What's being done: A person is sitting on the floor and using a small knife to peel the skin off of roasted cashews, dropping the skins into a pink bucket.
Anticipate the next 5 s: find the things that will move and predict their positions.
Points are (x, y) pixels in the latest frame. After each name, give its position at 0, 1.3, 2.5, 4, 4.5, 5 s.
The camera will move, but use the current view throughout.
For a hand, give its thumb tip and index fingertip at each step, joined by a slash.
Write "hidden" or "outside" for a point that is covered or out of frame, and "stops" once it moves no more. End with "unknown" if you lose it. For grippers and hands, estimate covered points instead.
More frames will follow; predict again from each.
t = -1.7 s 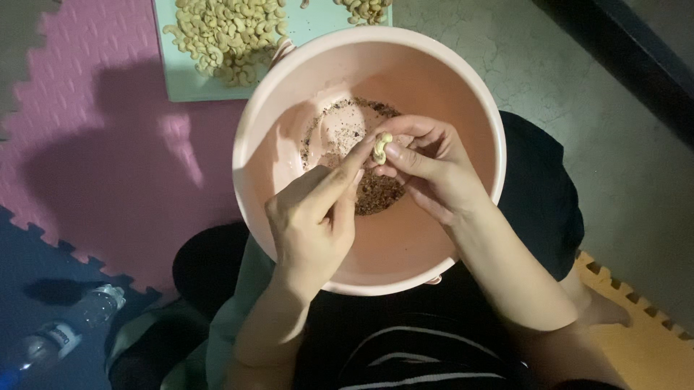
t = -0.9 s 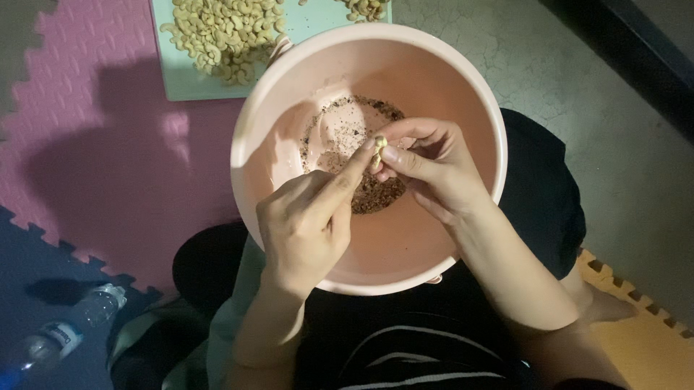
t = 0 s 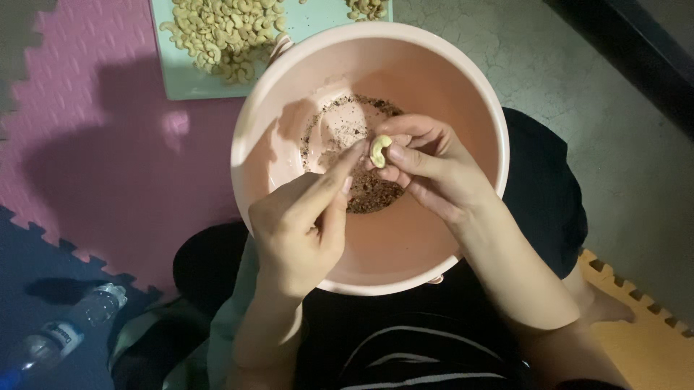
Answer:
small dark-handled knife: hidden hidden (328, 184) hidden (343, 188) (352, 176)
cashew: (378, 151) (379, 160) (379, 135) hidden hidden hidden
cashew: hidden hidden hidden outside (374, 162) (365, 162)
left hand: (339, 178)/(357, 147) (348, 180)/(362, 150) (344, 177)/(344, 159) (356, 196)/(353, 171) (337, 198)/(344, 160) (340, 184)/(349, 151)
right hand: (390, 155)/(378, 130) (388, 161)/(370, 142) (395, 135)/(387, 135) outside (385, 177)/(362, 139) (371, 179)/(358, 145)

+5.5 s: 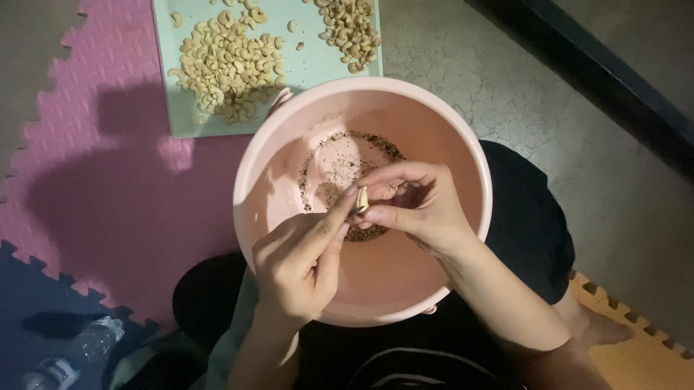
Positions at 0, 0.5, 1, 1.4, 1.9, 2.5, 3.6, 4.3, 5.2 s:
small dark-handled knife: (352, 216) (358, 218) (355, 220) (357, 216) hidden hidden hidden (325, 219) (350, 214)
left hand: (340, 222)/(348, 194) (342, 226)/(354, 199) (332, 217)/(358, 198) (338, 222)/(354, 200) (333, 214)/(355, 199) (333, 218)/(352, 197) (330, 213)/(350, 194) (339, 216)/(331, 204) (335, 219)/(358, 198)
right hand: (365, 220)/(359, 185) (374, 217)/(379, 190) (366, 221)/(377, 197) (368, 218)/(376, 191) (367, 216)/(378, 193) (363, 216)/(369, 187) (359, 213)/(364, 185) (364, 214)/(354, 182) (361, 221)/(360, 192)

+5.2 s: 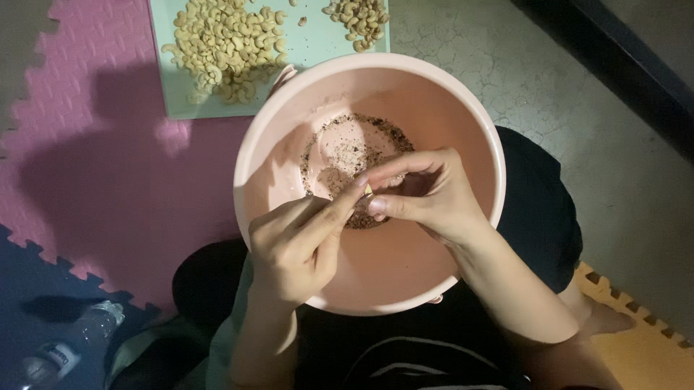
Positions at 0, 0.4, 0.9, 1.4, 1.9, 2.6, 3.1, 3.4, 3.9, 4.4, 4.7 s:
small dark-handled knife: (357, 203) (355, 205) (352, 207) (356, 207) (343, 208) (328, 209) (363, 204) hidden hidden hidden hidden
left hand: (341, 208)/(366, 186) (331, 206)/(366, 187) (331, 207)/(360, 185) (333, 209)/(364, 190) (327, 206)/(366, 192) (325, 214)/(343, 187) (349, 210)/(367, 185) (350, 207)/(370, 189) (345, 209)/(370, 190) (349, 203)/(370, 182) (348, 202)/(369, 180)
right hand: (368, 209)/(366, 179) (367, 211)/(365, 179) (368, 215)/(363, 185) (364, 212)/(361, 182) (365, 214)/(360, 182) (369, 213)/(367, 181) (369, 205)/(380, 173) stops

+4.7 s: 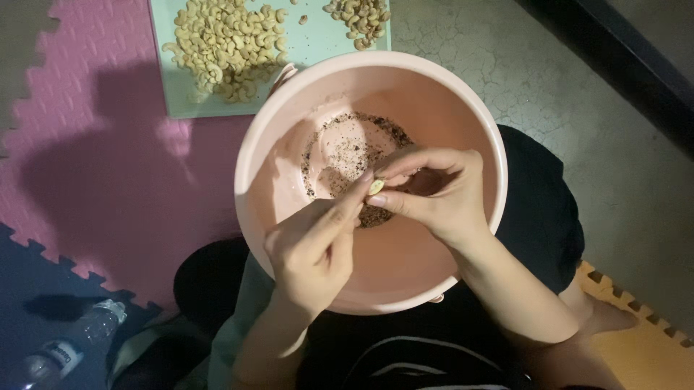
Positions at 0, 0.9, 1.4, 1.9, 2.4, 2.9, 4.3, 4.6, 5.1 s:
small dark-handled knife: hidden hidden hidden hidden hidden hidden hidden (307, 229) (325, 214)
cashew: (376, 186) (370, 184) (368, 184) (367, 183) (366, 188) (361, 184) (367, 192) (373, 182) (377, 180)
left hand: (350, 201)/(371, 179) (344, 198)/(366, 176) (341, 198)/(365, 179) (340, 194)/(364, 173) (343, 201)/(364, 181) (339, 197)/(360, 173) (339, 203)/(360, 184) (336, 201)/(350, 172) (342, 205)/(335, 195)
right hand: (363, 200)/(378, 174) (366, 197)/(372, 172) (365, 195)/(371, 177) (362, 195)/(365, 176) (361, 196)/(367, 181) (362, 192)/(366, 178) (362, 198)/(368, 177) (385, 185)/(365, 159) (391, 181)/(371, 165)

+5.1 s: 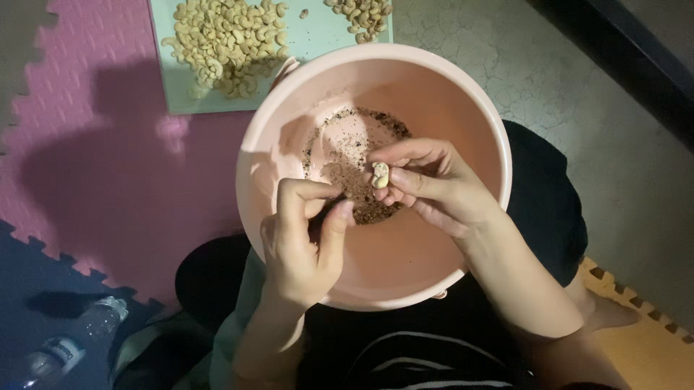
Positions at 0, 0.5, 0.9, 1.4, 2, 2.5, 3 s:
small dark-handled knife: (327, 208) (348, 202) (347, 204) (345, 198) (339, 198) hidden hidden
left hand: (344, 199)/(338, 188) (355, 201)/(363, 165) (357, 205)/(353, 167) (355, 197)/(353, 162) (355, 190)/(374, 158) (347, 190)/(363, 157) (340, 196)/(354, 161)
right hand: (393, 176)/(374, 159) (390, 183)/(373, 167) (390, 188)/(377, 168) (380, 186)/(374, 163) (388, 173)/(380, 156) stops

